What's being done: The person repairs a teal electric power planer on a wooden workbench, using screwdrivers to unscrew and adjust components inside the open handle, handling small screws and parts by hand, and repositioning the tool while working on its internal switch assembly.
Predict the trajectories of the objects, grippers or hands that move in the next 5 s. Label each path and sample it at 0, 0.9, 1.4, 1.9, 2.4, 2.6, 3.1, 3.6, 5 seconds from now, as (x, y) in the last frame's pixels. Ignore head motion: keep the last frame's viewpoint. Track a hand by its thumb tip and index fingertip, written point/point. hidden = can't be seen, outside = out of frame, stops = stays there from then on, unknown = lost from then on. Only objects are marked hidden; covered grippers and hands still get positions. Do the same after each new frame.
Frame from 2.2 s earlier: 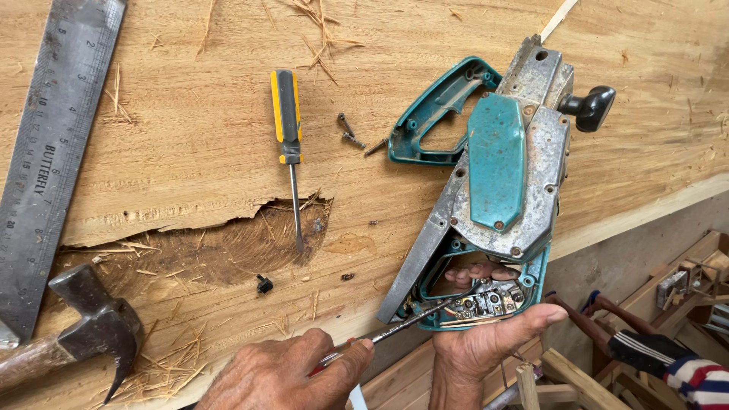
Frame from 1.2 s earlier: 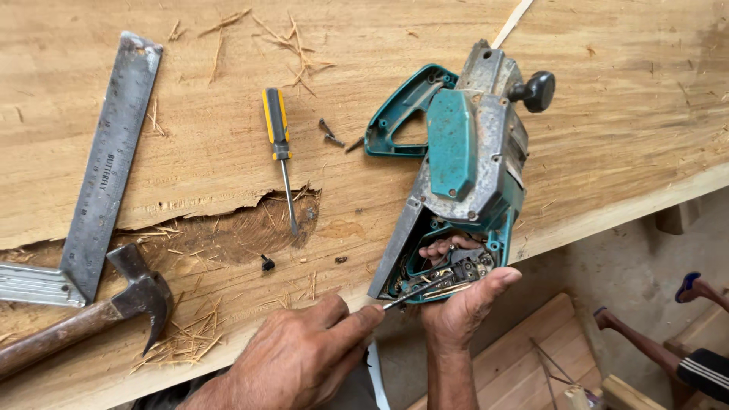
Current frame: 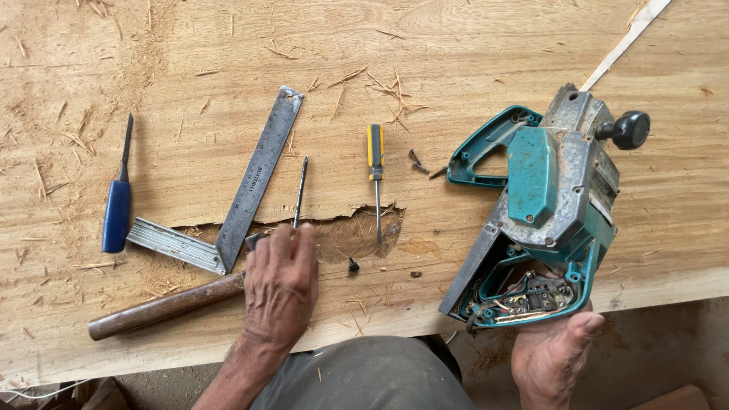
small metal switch part: (416, 274) (419, 290) (422, 300) (430, 321) (437, 328) (445, 329) (476, 340) (506, 358) (509, 347)
left hand: (306, 251)/(306, 231) (414, 293)/(410, 286) (417, 299)/(421, 308) (421, 316)/(424, 328) (424, 310)/(434, 320) (433, 319)/(440, 318) (468, 331)/(469, 319) (496, 342)/(494, 333) (499, 328)/(494, 329)
right hand: (599, 319)/(554, 269) (603, 318)/(573, 295) (604, 372)/(632, 361) (430, 329)/(434, 313) (445, 342)/(449, 332) (449, 344)/(457, 332) (478, 358)/(487, 350) (505, 376)/(515, 370) (509, 367)/(516, 354)

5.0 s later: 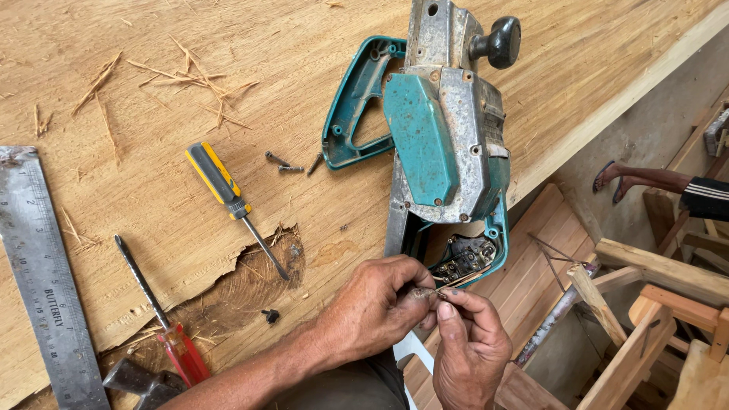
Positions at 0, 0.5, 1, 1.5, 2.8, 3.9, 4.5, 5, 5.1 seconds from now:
left hand: (427, 296)/(423, 294) (433, 292)/(433, 301) (428, 290)/(430, 298) (433, 295)/(431, 302) (433, 325)/(429, 304) (441, 292)/(448, 274) (442, 286)/(452, 269) (427, 283)/(443, 258) (420, 289)/(436, 265)
right hand: (444, 308)/(445, 292) (447, 310)/(446, 296) (444, 307)/(442, 294) (450, 306)/(445, 293) (440, 313)/(445, 304) (458, 288)/(473, 269) (454, 287)/(466, 271) (458, 284)/(472, 266) (459, 285)/(476, 265)

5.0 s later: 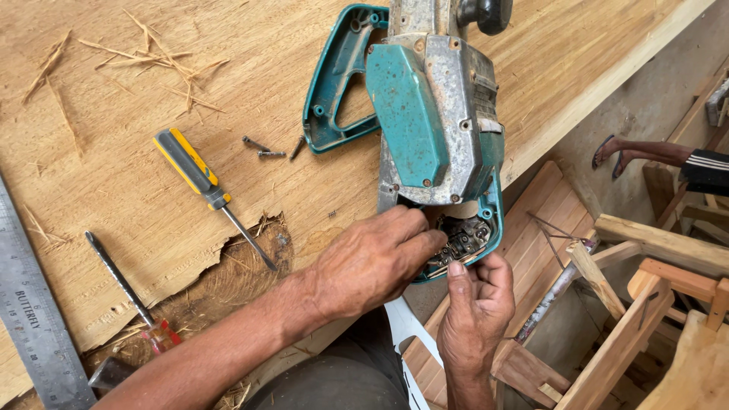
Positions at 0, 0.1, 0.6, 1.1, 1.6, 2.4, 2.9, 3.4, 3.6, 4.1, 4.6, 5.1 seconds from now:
yellow and grey screwdriver: (218, 199) (218, 199) (218, 199) (218, 199) (218, 199) (218, 199) (218, 199) (218, 199) (218, 199) (218, 199) (216, 189) (199, 191)
small black switch button: (261, 302) (261, 302) (261, 302) (261, 302) (261, 302) (256, 301) (303, 285) (319, 278) (327, 277) (319, 277) (311, 278) (302, 278)
left hand: (422, 266)/(438, 240) (415, 273)/(431, 247) (367, 308)/(376, 282) (287, 282)/(292, 250) (214, 295)/(213, 272) (206, 276)/(205, 254) (275, 298)/(276, 273) (296, 302)/(299, 278) (293, 291)/(293, 272) (324, 223)/(322, 211) (325, 225)/(325, 211) (260, 275)/(258, 258)
right hand: (455, 265)/(470, 247) (456, 267)/(473, 246) (462, 270)/(480, 247) (478, 277)/(504, 258) (293, 319)/(294, 294) (269, 310)/(272, 290) (309, 289)/(316, 278) (329, 281)/(335, 266) (331, 278)/(337, 263) (324, 289)/(315, 273) (352, 266)/(356, 251) (344, 200)/(343, 189)

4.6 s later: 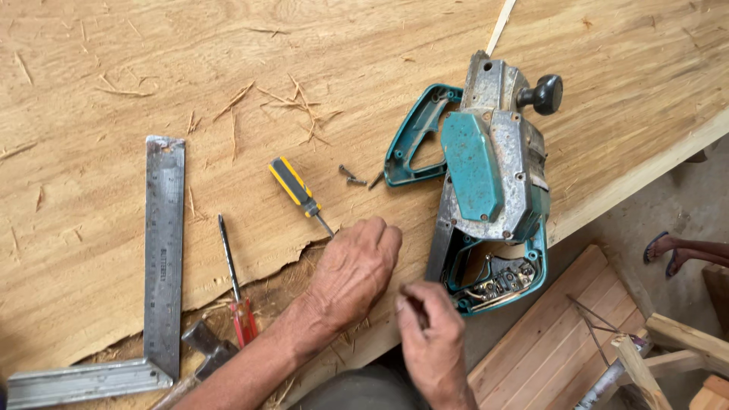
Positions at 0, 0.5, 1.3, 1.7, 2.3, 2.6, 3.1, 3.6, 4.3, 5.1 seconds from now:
small black switch button: (368, 301) (360, 299) (360, 299) (360, 299) (360, 299) (360, 299) (360, 299) (360, 299) (360, 299) (396, 318)
left hand: (384, 258)/(386, 246) (326, 289)/(327, 274) (384, 318)/(382, 294) (387, 295)/(385, 278) (379, 285)/(382, 283) (375, 291)/(379, 288) (376, 291)/(381, 295) (361, 296)/(367, 293) (280, 318)/(273, 302) (374, 319)/(377, 299)
right hand: (400, 301)/(405, 288) (399, 241)/(399, 232) (421, 269)/(410, 263) (417, 272)/(406, 266) (407, 277)/(401, 273) (406, 285)/(400, 279) (398, 299)/(394, 287) (398, 298)/(396, 288) (396, 288)/(399, 267) (422, 315)/(422, 306)

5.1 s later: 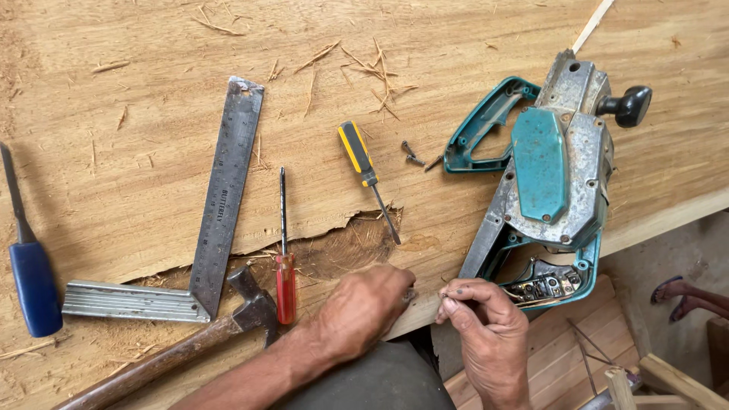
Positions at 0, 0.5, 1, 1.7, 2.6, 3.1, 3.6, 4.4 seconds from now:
small black switch button: (430, 301) (455, 320) (456, 324) (450, 318) (445, 315) (447, 306) (442, 306) (436, 297)
left hand: (403, 301)/(409, 282) (445, 332)/(447, 320) (444, 333)/(445, 324) (444, 330)/(441, 323) (430, 335)/(431, 319) (437, 325)/(435, 309) (431, 311)/(435, 306) (423, 297)/(431, 292)
right hand: (450, 306)/(452, 297) (474, 331)/(488, 319) (471, 335)/(486, 327) (463, 330)/(477, 324) (456, 321)/(462, 315) (455, 310)/(460, 302) (456, 320)/(463, 305) (444, 309)/(445, 286)

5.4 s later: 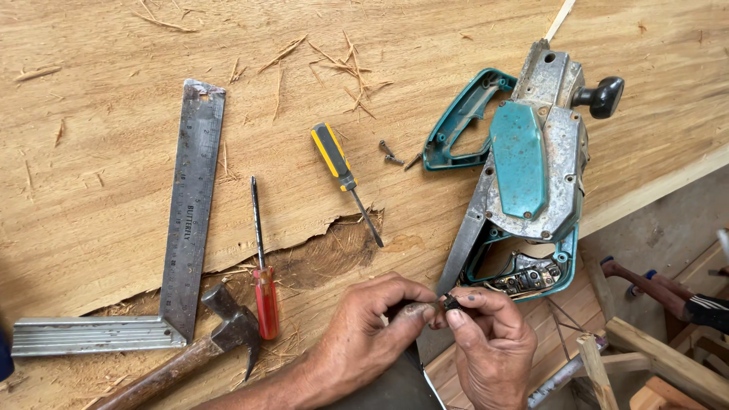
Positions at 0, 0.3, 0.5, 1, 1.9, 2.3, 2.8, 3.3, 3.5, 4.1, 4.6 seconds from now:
small black switch button: (450, 303) (453, 305) (454, 307) (494, 317) (519, 319) (513, 323) (494, 309) (463, 293) (450, 287) (462, 287) hidden
left hand: (427, 313)/(434, 304) (438, 315)/(444, 302) (440, 318)/(445, 305) (478, 309)/(480, 295) (511, 316)/(508, 313) (507, 314)/(503, 314) (486, 305)/(487, 306) (454, 288)/(454, 290) (439, 284)/(436, 287) (457, 279)/(451, 282) (473, 272)/(469, 274)
right hand: (454, 316)/(464, 300) (453, 320)/(467, 307) (452, 324)/(466, 311) (492, 324)/(511, 318) (508, 320)/(528, 316) (500, 323)/(521, 317) (490, 316)/(512, 315) (463, 300)/(485, 296) (447, 292)/(469, 287) (458, 293)/(479, 284) (585, 282)/(540, 243)

